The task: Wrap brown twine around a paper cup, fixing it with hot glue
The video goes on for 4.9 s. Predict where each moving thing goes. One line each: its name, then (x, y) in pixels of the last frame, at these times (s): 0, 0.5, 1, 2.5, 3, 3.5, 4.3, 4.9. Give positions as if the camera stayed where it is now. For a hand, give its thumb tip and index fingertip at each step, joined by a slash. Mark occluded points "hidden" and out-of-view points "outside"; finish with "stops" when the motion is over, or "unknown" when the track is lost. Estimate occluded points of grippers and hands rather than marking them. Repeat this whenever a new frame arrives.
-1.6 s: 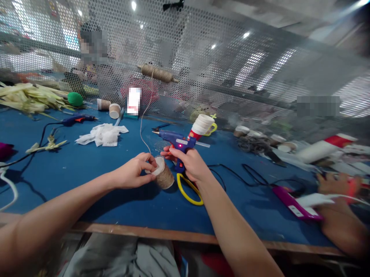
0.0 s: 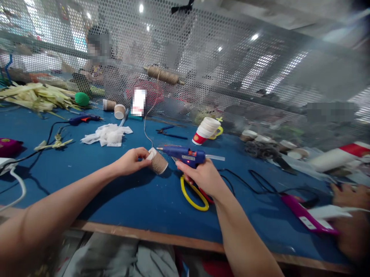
blue hot glue gun: (186, 155) (182, 161) (180, 162) (185, 161) stops
right hand: (177, 163)/(185, 175) (176, 169)/(175, 167) (175, 171)/(180, 178) (180, 166)/(181, 170) stops

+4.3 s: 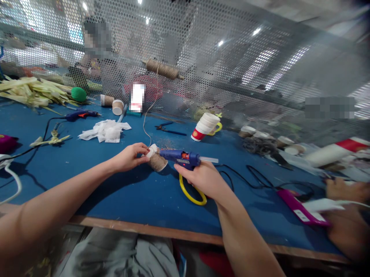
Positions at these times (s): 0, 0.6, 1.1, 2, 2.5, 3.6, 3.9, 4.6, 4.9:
right hand: (177, 164)/(179, 169) (179, 163)/(178, 167) (177, 166)/(176, 169) (177, 166)/(182, 174) (182, 160)/(182, 166) (181, 159)/(189, 171) stops

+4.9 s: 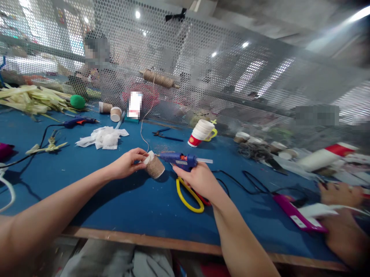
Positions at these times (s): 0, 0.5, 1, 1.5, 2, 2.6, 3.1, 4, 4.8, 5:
twine-wrapped paper cup: (154, 165) (155, 166) (154, 164) (153, 163) (154, 165) (155, 169) (161, 171) stops
blue hot glue gun: (180, 159) (182, 161) (195, 144) (188, 148) (187, 156) stops
brown twine strand: (142, 123) (142, 123) (142, 123) (142, 123) (142, 123) (144, 121) (156, 124) (146, 128) (143, 129) (148, 126)
left hand: (147, 165)/(147, 167) (146, 165)/(147, 167) (146, 164)/(146, 166) (145, 162)/(145, 164) (147, 166)/(148, 167) (148, 168)/(150, 168) (151, 169)/(149, 172) (152, 173)/(151, 175) (152, 173)/(152, 175) (154, 182)/(154, 173)
right hand: (175, 167)/(184, 177) (175, 169)/(183, 178) (190, 150)/(190, 153) (182, 149)/(185, 155) (153, 148)/(156, 152) (152, 156)/(151, 162) (166, 153)/(169, 155) (165, 155)/(167, 158) (165, 154)/(164, 160) (167, 152)/(166, 158)

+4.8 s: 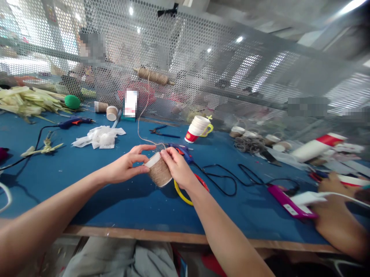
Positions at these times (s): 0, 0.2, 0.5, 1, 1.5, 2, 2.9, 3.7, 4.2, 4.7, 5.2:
twine-wrapped paper cup: (159, 170) (159, 169) (155, 169) (154, 170) (155, 169) (154, 169) (158, 176) (162, 175) (156, 166) (151, 164) (151, 165)
blue hot glue gun: (183, 152) (183, 152) (183, 152) (183, 152) (183, 152) (183, 152) (183, 152) (177, 148) (181, 140) (180, 157) (175, 162)
left hand: (149, 170)/(149, 172) (151, 179)/(151, 170) (153, 177)/(150, 170) (153, 170)/(152, 168) (153, 169)/(153, 166) (153, 171)/(152, 166) (152, 173)/(151, 175) (155, 173)/(152, 175) (149, 166)/(148, 167) (147, 161)/(144, 165) (147, 162)/(146, 165)
right hand: (161, 150)/(161, 156) (163, 148)/(163, 155) (159, 154)/(160, 157) (157, 155)/(157, 158) (157, 154)/(158, 159) (156, 157)/(157, 161) (154, 156)/(154, 158) (178, 146)/(180, 150) (182, 149)/(181, 147) (172, 167)/(175, 170) (172, 170)/(177, 179)

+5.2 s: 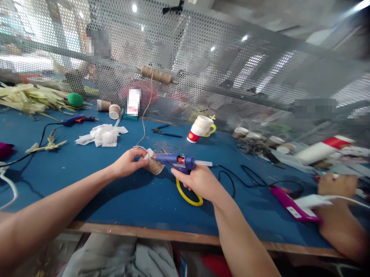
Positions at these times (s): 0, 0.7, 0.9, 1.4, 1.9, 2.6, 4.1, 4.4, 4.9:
right hand: (174, 169)/(180, 179) (174, 170)/(179, 178) (175, 169)/(179, 177) (174, 170)/(176, 177) (174, 170)/(179, 179) (177, 167)/(182, 176) (177, 168)/(187, 181) (177, 168)/(188, 182) (176, 172)/(186, 183)

